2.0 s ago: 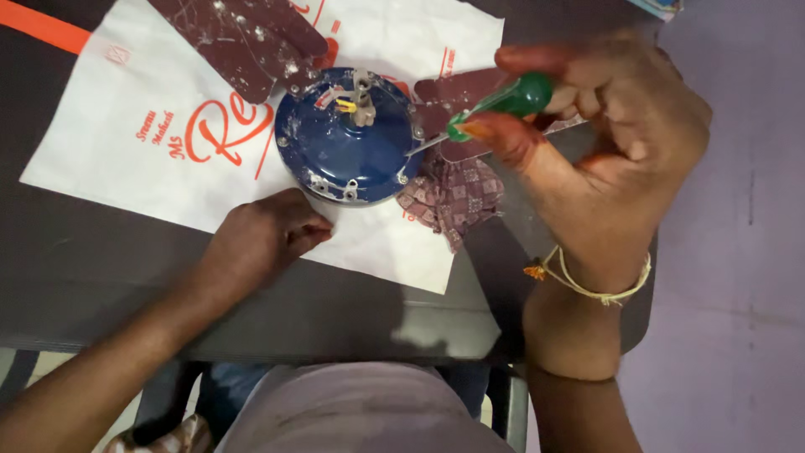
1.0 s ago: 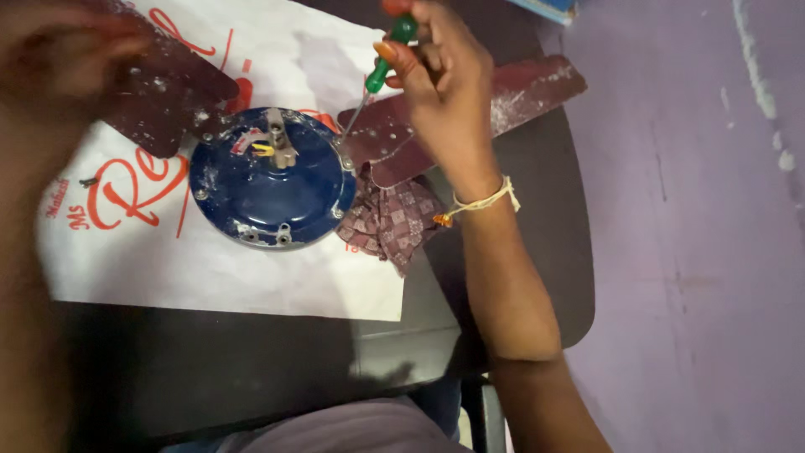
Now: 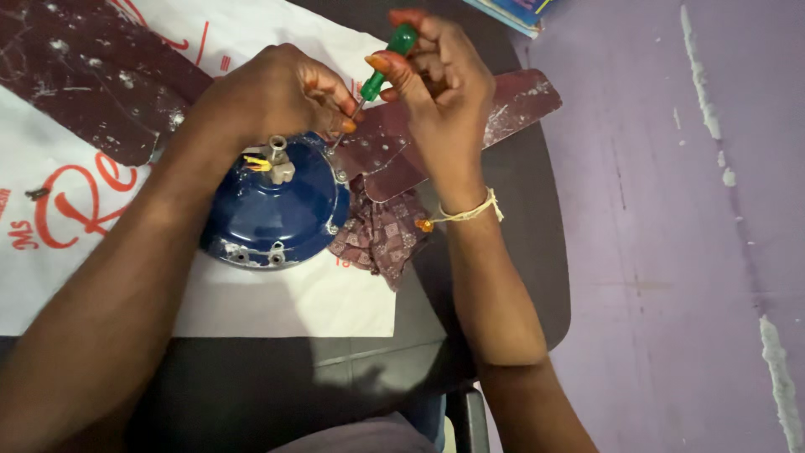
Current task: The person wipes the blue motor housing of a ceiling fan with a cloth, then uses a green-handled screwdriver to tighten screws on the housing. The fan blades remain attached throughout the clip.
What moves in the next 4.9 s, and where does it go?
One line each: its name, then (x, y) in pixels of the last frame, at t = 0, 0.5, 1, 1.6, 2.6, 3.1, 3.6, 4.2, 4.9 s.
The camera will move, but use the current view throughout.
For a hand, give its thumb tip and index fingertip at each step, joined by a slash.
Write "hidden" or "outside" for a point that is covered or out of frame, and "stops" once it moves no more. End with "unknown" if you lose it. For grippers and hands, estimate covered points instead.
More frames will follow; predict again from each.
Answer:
green-handled screwdriver: (375, 83) (370, 88) (362, 95) (360, 88) (360, 97) (357, 95) (356, 101) (352, 96) (346, 101)
left hand: (340, 126)/(352, 111) (343, 123)/(345, 118) (338, 125)/(342, 124) (342, 130)/(337, 125) (342, 143)/(327, 126) (336, 140)/(336, 124) (328, 137)/(334, 125) (319, 141)/(336, 132) (331, 131)/(334, 135)
right hand: (377, 55)/(399, 12) (371, 63)/(386, 21) (372, 71)/(374, 42) (368, 55)/(355, 26) (373, 69)/(366, 33) (360, 69)/(368, 29) (372, 75)/(359, 29) (352, 75)/(350, 38) (366, 68)/(351, 23)

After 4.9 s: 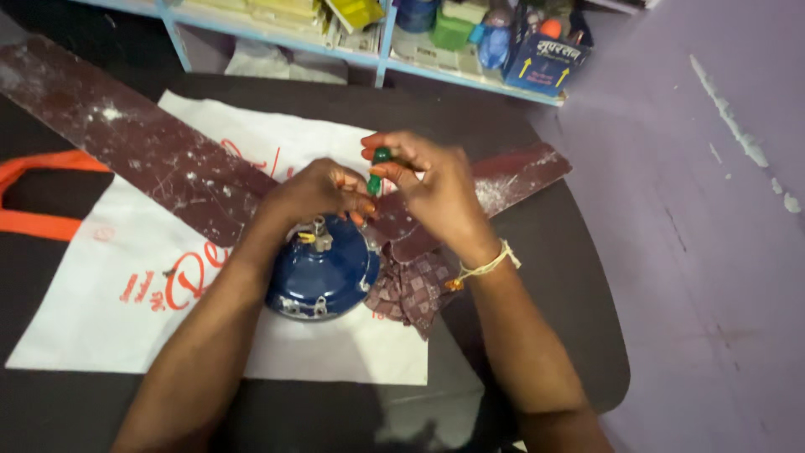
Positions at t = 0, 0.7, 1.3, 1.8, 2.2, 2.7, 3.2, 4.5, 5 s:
right hand: (383, 164)/(370, 137) (370, 162)/(375, 123) (364, 161)/(370, 136) (385, 164)/(393, 138) (386, 153)/(398, 132) (389, 162)/(371, 130) (363, 189)/(360, 153) (370, 168)/(361, 130) (372, 147)/(369, 124)

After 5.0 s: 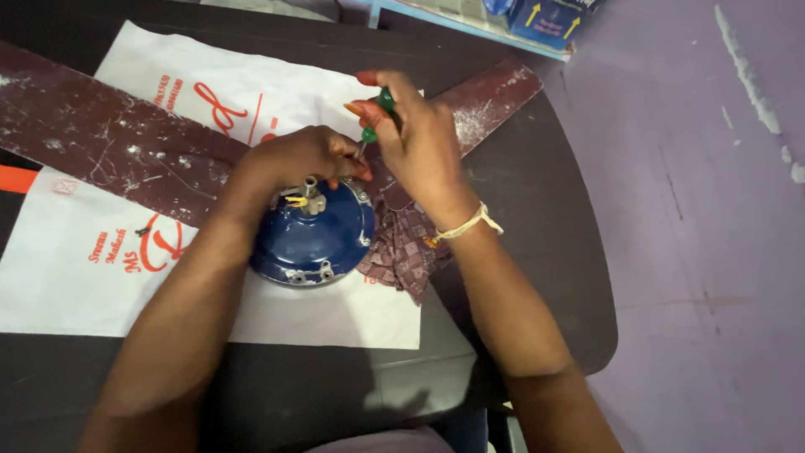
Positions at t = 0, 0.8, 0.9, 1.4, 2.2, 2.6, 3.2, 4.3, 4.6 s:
green-handled screwdriver: (370, 133) (373, 145) (368, 147) (383, 158) (362, 155) (346, 143) (392, 118) (381, 152) (386, 160)
left hand: (354, 175)/(364, 176) (373, 188)/(381, 190) (369, 189)/(377, 189) (370, 190)/(379, 187) (366, 198)/(363, 178) (362, 187)/(369, 180) (369, 169)/(379, 167) (370, 195)/(370, 186) (374, 200)/(376, 193)
right hand: (366, 107)/(363, 79) (380, 126)/(380, 99) (375, 126)/(377, 108) (392, 141)/(368, 89) (365, 145)/(371, 113) (322, 159)/(332, 77) (378, 102)/(397, 43) (377, 134)/(379, 101) (372, 139)/(387, 116)

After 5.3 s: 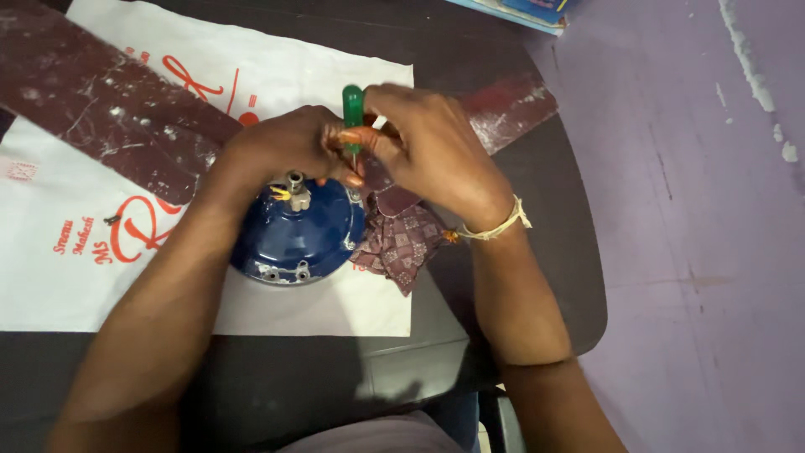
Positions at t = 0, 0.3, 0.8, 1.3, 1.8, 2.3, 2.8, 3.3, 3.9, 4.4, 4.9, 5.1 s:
green-handled screwdriver: (353, 140) (361, 139) (382, 151) (385, 156) (355, 150) (375, 159) (384, 163) (377, 169) (388, 155) (376, 159) stops
left hand: (356, 187)/(351, 170) (360, 193)/(350, 176) (358, 186)/(366, 184) (360, 189)/(372, 183) (351, 193)/(356, 179) (361, 195)/(361, 188) (361, 193)/(371, 188) (365, 200)/(372, 190) (359, 190)/(359, 183) (358, 196)/(363, 185) stops
right hand: (345, 134)/(356, 109) (344, 113)/(360, 90) (411, 132)/(375, 109) (384, 132)/(359, 96) (348, 127)/(370, 112) (391, 143)/(373, 123) (420, 161)/(363, 146) (415, 176)/(338, 150) (374, 169)/(364, 134) (379, 165)/(373, 133) (382, 143)/(365, 116) (380, 146)/(374, 119)

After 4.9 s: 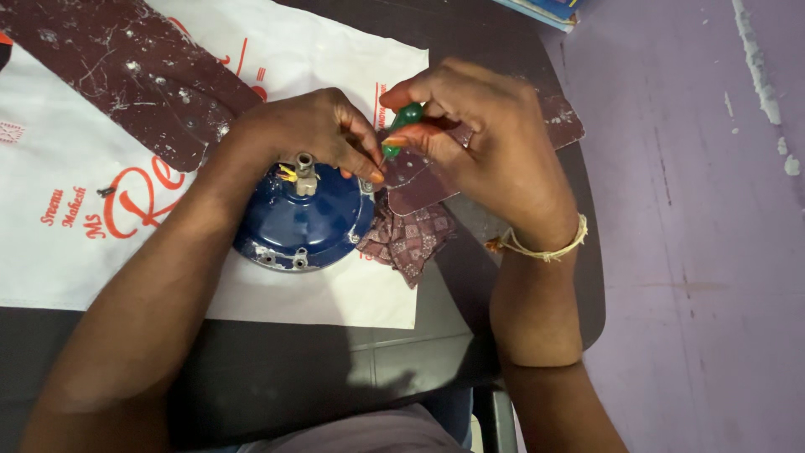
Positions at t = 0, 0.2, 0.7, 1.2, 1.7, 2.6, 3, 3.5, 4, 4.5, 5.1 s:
green-handled screwdriver: (395, 141) (400, 141) (397, 137) (394, 145) (396, 147) (376, 169) (388, 147) (381, 138) (391, 132) (395, 126) (395, 134)
left hand: (372, 181)/(377, 167) (375, 180)/(378, 167) (371, 183)/(375, 170) (372, 181)/(375, 170) (372, 178)/(379, 170) (355, 177)/(367, 173) (361, 180)/(368, 165) (361, 173)/(370, 163) (364, 174)/(371, 167) stops
right hand: (408, 127)/(395, 98) (406, 131)/(404, 102) (402, 114)/(396, 79) (411, 149)/(390, 122) (420, 140)/(399, 103) (427, 173)/(389, 146) (398, 125)/(388, 72) (384, 118)/(396, 96) (412, 103)/(411, 78) (404, 88)/(413, 72) (390, 94)/(419, 88)

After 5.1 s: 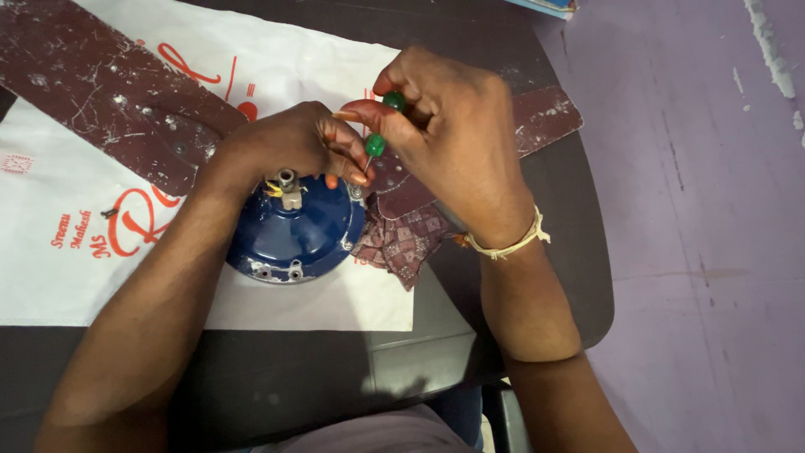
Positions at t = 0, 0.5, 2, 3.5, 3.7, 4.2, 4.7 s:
left hand: (360, 182)/(367, 172) (360, 185)/(366, 175) (360, 190)/(360, 174) (347, 134)/(369, 38) (372, 147)/(389, 101) (356, 181)/(360, 163) (356, 171)/(372, 162)
right hand: (361, 105)/(389, 97) (368, 109)/(384, 90) (343, 115)/(362, 107) (401, 110)/(386, 74) (394, 102)/(385, 74) (384, 106)/(379, 85) (365, 104)/(373, 82)

